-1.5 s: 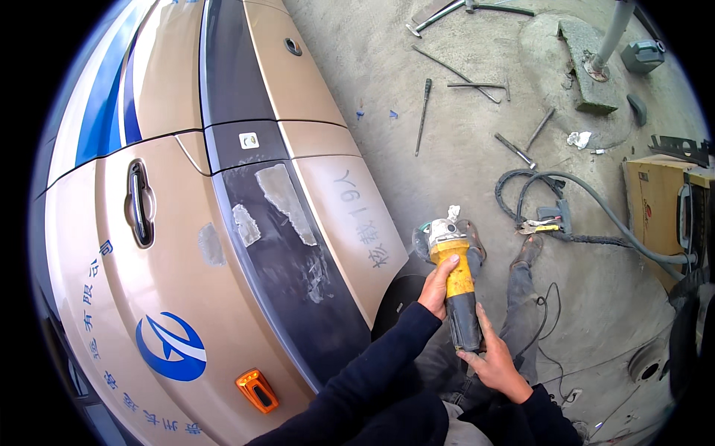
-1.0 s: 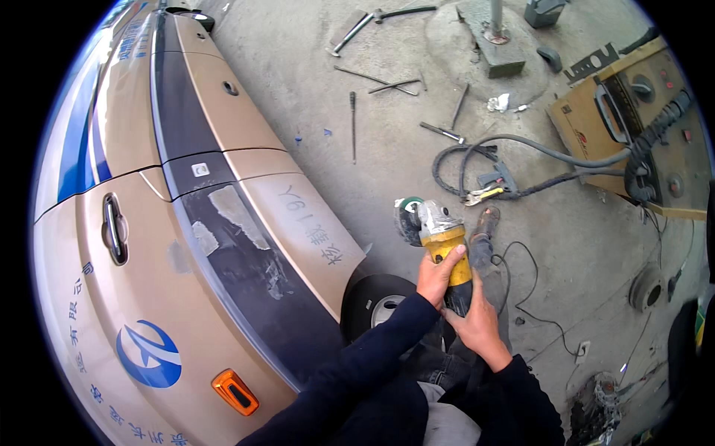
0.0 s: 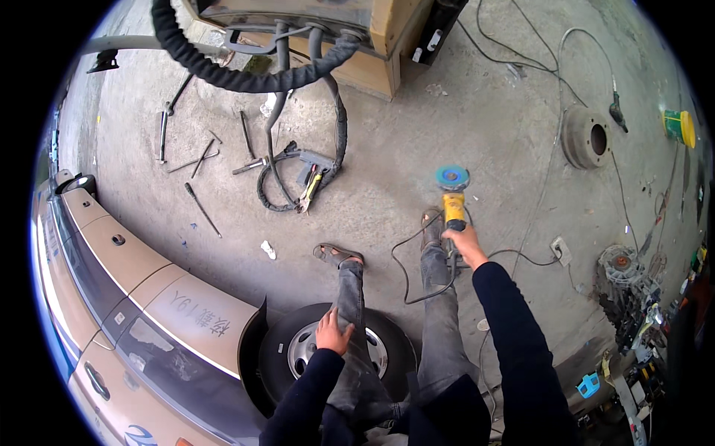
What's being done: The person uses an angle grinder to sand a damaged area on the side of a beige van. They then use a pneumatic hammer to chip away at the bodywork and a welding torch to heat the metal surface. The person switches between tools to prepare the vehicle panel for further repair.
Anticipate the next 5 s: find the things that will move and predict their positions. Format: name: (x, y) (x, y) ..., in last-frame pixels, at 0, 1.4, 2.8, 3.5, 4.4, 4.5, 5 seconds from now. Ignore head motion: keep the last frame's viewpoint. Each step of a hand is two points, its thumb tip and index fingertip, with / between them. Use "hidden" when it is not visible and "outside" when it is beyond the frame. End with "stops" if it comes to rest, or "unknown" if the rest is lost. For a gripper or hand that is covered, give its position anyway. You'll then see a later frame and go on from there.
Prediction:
yellow angle grinder: (454, 207) (480, 162) stops
locking-pliers ground clamp with cable: (309, 191) (309, 191) (309, 191) (309, 191) (309, 191) (309, 191) (292, 212)
left hand: (353, 326)/(334, 308) (312, 315)/(285, 301) (240, 265)/(235, 261) (161, 188)/(165, 176) (234, 154)/(244, 151) (235, 152)/(244, 149) (258, 171)/(277, 169)
right hand: (445, 233)/(451, 227) (449, 207)/(458, 204) (281, 215)/(291, 210) (206, 236)/(213, 239) (262, 189)/(263, 190) (277, 181)/(278, 188) (268, 201)/(267, 206)

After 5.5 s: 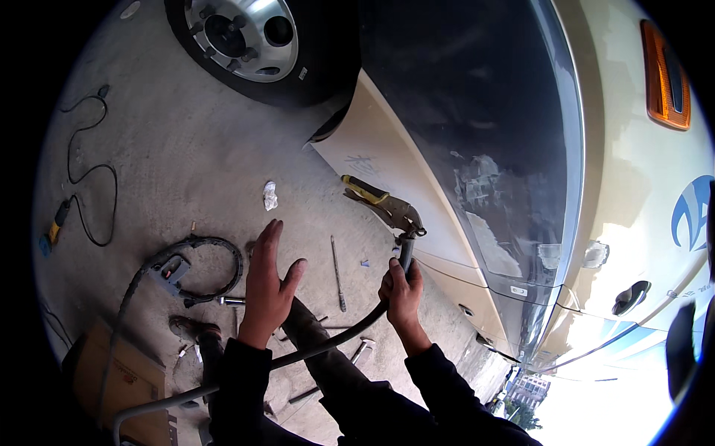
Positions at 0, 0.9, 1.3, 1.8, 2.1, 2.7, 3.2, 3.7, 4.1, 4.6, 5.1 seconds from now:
locking-pliers ground clamp with cable: (389, 209) (401, 262) (400, 298) (379, 293) (361, 327) (351, 336) (337, 361) (328, 335) (330, 353) (311, 317) (285, 321)
left hand: (300, 264)/(278, 226) (163, 440)/outside (136, 418)/(144, 430) (134, 435)/outside (140, 422)/(148, 427) (146, 425)/(153, 432) (144, 422)/(153, 433) (153, 427)/(158, 431) (153, 421)/(161, 423) (159, 420)/(161, 426) (165, 420)/(160, 421)
right hand: (393, 260)/(398, 271) (426, 276)/(432, 291) (425, 306)/(431, 317) (400, 301)/(405, 307) (392, 321)/(398, 329) (382, 343)/(391, 347) (368, 358)/(379, 363) (372, 339)/(381, 345) (376, 354)/(384, 359) (369, 330)/(374, 333) (354, 321)/(363, 324)

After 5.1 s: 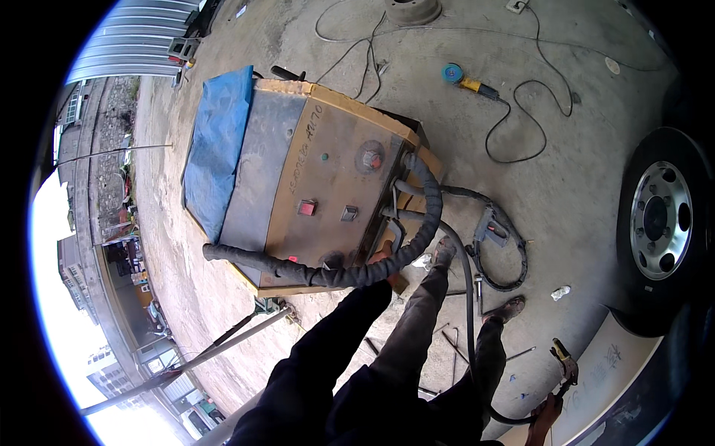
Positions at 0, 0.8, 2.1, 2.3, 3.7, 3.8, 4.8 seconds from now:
locking-pliers ground clamp with cable: (566, 363) (557, 369) (550, 397) (548, 400) (564, 405) (563, 404) (491, 333)
left hand: (397, 254)/(390, 247) (393, 248)/(385, 243) (401, 261)/(392, 265) (409, 255)/(400, 261) (540, 421)/(544, 403) (540, 421)/(544, 402) (483, 367)/(484, 343)
right hand: (551, 394)/(550, 399) (542, 397)/(543, 401) (530, 421)/(528, 427) (528, 422)/(526, 428) (559, 423)/(557, 423) (559, 422)/(558, 421) (529, 347)/(527, 345)

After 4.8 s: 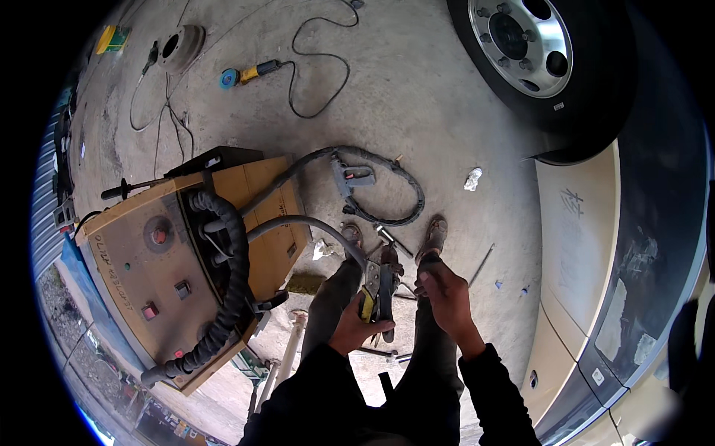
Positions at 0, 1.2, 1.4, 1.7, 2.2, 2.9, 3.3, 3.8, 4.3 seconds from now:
locking-pliers ground clamp with cable: (378, 284) (445, 225) (461, 203) (550, 218) (589, 267) (601, 250) (599, 253) (596, 265) (592, 262)
gray welding gun with cable: (347, 177) (397, 189) (458, 180) (532, 278) (548, 359) (569, 348) (561, 337) (567, 342) (572, 333)
left hand: (393, 323)/(381, 298) (441, 260)/(440, 229) (453, 241)/(454, 207) (520, 238)/(535, 211) (573, 272)/(583, 262) (590, 249)/(588, 243) (586, 251)/(589, 236) (593, 263)/(586, 258) (593, 252)/(581, 257)
right hand: (423, 274)/(423, 271) (400, 173)/(398, 159) (447, 178)/(455, 163) (512, 251)/(534, 259) (546, 337)/(555, 342) (569, 324)/(575, 331) (564, 310)/(569, 317) (572, 317)/(577, 322) (572, 310)/(573, 312)

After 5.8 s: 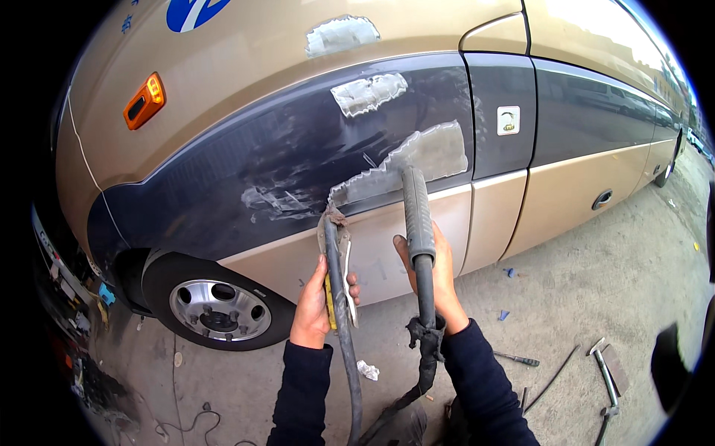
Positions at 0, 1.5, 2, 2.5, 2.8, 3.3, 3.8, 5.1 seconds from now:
gray welding gun with cable: (417, 214) (463, 244) (509, 287) (499, 285) (531, 284) (495, 293) (512, 336) (443, 350)
left hand: (318, 256)/(341, 263) (317, 260)/(341, 263) (326, 337)/(354, 339) (399, 406)/(399, 385) outside (412, 444)/(405, 439) (392, 422)/(379, 426) outside
right hand: (398, 238)/(413, 236) (433, 269)/(446, 263) (487, 303)/(491, 306) (476, 301)/(482, 298) (486, 303)/(491, 294) (472, 321)/(473, 309) (515, 334)/(518, 324) (469, 444)/(470, 437)

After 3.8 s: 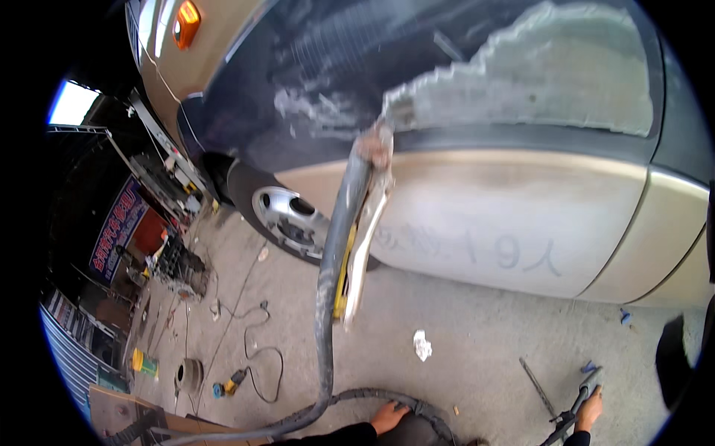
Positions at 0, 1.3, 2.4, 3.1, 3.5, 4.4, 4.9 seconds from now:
gray welding gun with cable: (583, 396) (477, 409) hidden hidden hidden hidden hidden
metal slide hammer with ribbed weight: hidden hidden (163, 431) (167, 430) (117, 373) (111, 318) hidden
left hand: (408, 409)/(398, 402) outside (101, 410)/(101, 411) (102, 412)/(106, 416) (106, 416)/(104, 412) (73, 297)/(74, 292) unknown
right hand: (587, 397)/(597, 387) outside (178, 402)/(186, 405) (157, 439)/(161, 439) (110, 349)/(112, 350) (158, 310)/(163, 325) (127, 330)/(116, 329)

